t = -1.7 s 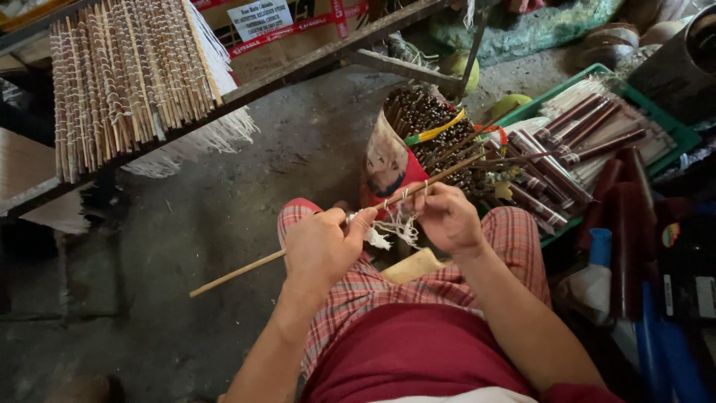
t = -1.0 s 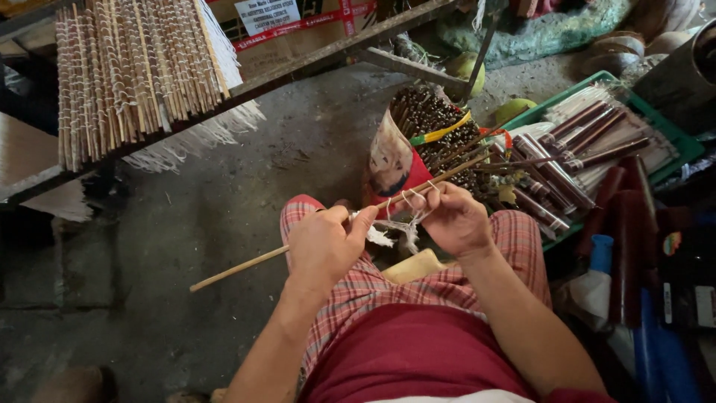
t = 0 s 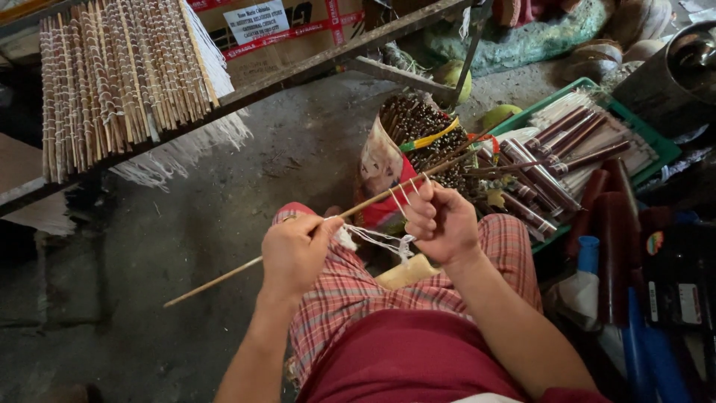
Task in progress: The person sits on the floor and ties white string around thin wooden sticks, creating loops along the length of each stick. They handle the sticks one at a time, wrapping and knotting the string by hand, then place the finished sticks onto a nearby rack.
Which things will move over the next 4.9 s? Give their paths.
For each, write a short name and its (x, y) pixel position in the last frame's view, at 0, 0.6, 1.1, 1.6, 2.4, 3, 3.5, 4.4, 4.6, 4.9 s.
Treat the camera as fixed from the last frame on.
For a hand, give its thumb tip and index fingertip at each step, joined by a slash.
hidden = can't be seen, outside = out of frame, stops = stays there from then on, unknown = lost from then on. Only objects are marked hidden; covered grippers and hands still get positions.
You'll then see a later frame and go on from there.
thin wooden stick: (327, 224) (295, 209) (296, 226) (307, 227) (318, 227) (335, 210) (333, 215) (333, 210) (333, 215) (337, 216)
bunch of white strings: (367, 235) (328, 219) (331, 233) (339, 237) (343, 237) (332, 229) (337, 244) (347, 233) (339, 235) (342, 244)
left hand: (345, 221)/(329, 233) (316, 204)/(304, 218) (321, 220)/(310, 229) (330, 222)/(319, 228) (333, 222)/(322, 215) (325, 224)/(304, 249) (328, 226)/(306, 250) (326, 223)/(308, 245) stops
right hand: (437, 193)/(428, 199) (410, 218)/(410, 225) (366, 213)/(362, 186) (377, 209)/(372, 184) (360, 209)/(355, 215) (334, 229)/(331, 218) (349, 223)/(348, 219) (388, 259)/(389, 256) (384, 236)/(385, 230) (358, 222)/(352, 214)

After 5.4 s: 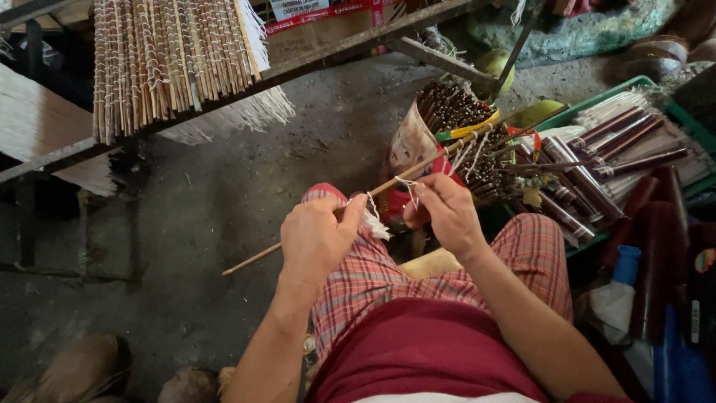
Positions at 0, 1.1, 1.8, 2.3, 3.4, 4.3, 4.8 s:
thin wooden stick: (371, 194) (384, 199) (367, 192) (373, 196) (381, 200) (394, 205) (383, 196)
bunch of white strings: (378, 218) (383, 221) (377, 217) (369, 221) (377, 230) (378, 230) (388, 229)
left hand: (366, 203)/(345, 222) (375, 208)/(357, 219) (362, 201)/(346, 209) (367, 208)/(347, 188) (368, 214)/(349, 194) (374, 217)/(363, 218) (367, 206)/(352, 220)
right hand: (416, 188)/(408, 192) (407, 220)/(405, 204) (412, 246)/(404, 239) (427, 185)/(425, 174) (395, 214)/(391, 211) (436, 202)/(432, 214) (458, 189)/(450, 196)

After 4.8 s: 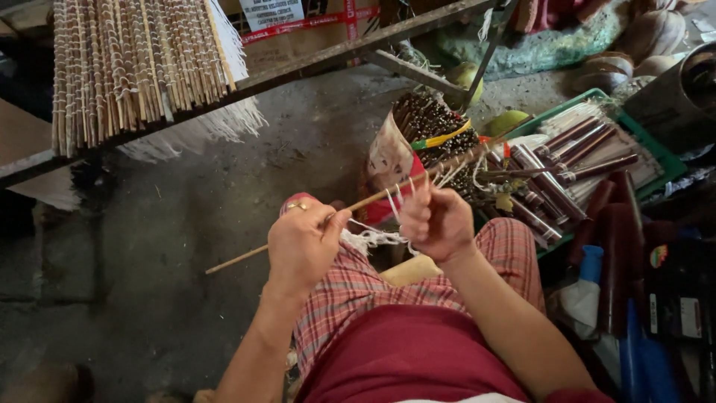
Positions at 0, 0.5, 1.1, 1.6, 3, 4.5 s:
thin wooden stick: (364, 203) (353, 185) (358, 194) (382, 195) (426, 170) (417, 172)
bunch of white strings: (369, 235) (346, 224) (351, 230) (360, 230) stops
left hand: (348, 213)/(333, 227) (343, 197)/(329, 209) (347, 204)/(336, 212) (358, 213)/(350, 210) (359, 213)/(331, 236) (354, 212)/(334, 233)
right hand: (435, 195)/(428, 202) (414, 219)/(412, 221) (381, 209)/(378, 180) (374, 194)/(374, 212) (389, 197)/(381, 200) (372, 216)/(371, 217)

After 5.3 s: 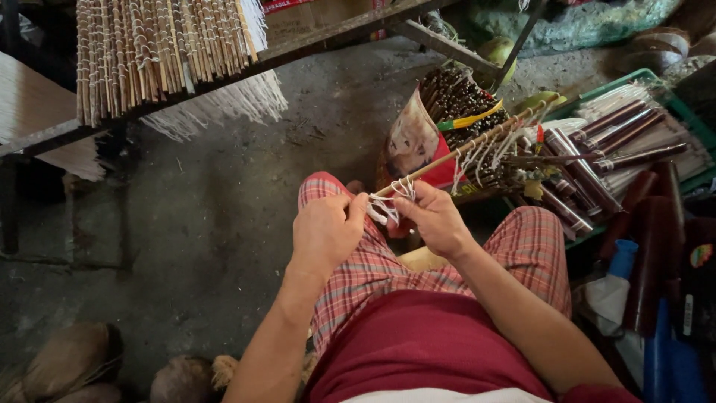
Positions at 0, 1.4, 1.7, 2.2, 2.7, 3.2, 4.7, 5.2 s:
thin wooden stick: (445, 158) (449, 162) (448, 156) (450, 155) (457, 162) (462, 162) (443, 155) (441, 159)
bunch of white strings: (384, 206) (384, 216) (388, 206) (386, 217) (379, 218) (381, 221) (378, 209) (384, 208)
left hand: (369, 198)/(355, 221) (381, 200)/(363, 215) (371, 203)/(358, 216) (383, 202)/(351, 222) (382, 207)/(358, 227) (380, 207)/(360, 227) (363, 207)/(347, 218) (372, 201)/(347, 216)
right hand: (392, 201)/(392, 203) (387, 203)/(387, 203) (399, 200)/(400, 197) (401, 197)/(400, 198) (382, 216)/(379, 212) (388, 212)/(386, 220) (412, 188)/(405, 188) (419, 186)/(414, 194)

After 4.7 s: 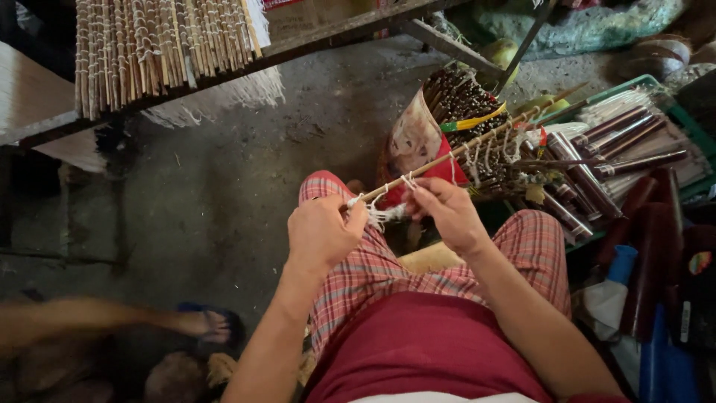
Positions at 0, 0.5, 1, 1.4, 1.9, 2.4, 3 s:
thin wooden stick: (447, 157) (445, 161) (444, 160) (437, 174) (426, 181) (423, 177) (448, 174)
bunch of white strings: (380, 209) (387, 209) (393, 205) (393, 215) (391, 222) (389, 216) (398, 221)
left hand: (366, 207)/(349, 218) (375, 202)/(349, 216) (378, 199)/(354, 213) (383, 205)/(365, 209) (393, 199)/(352, 215) (387, 199)/(355, 213) (389, 201)/(370, 205)
right hand: (415, 190)/(408, 189) (423, 188)/(417, 195) (433, 182)/(424, 190) (410, 195)/(405, 205) (408, 198)/(400, 208) (412, 196)/(409, 197) (447, 196)/(441, 207)

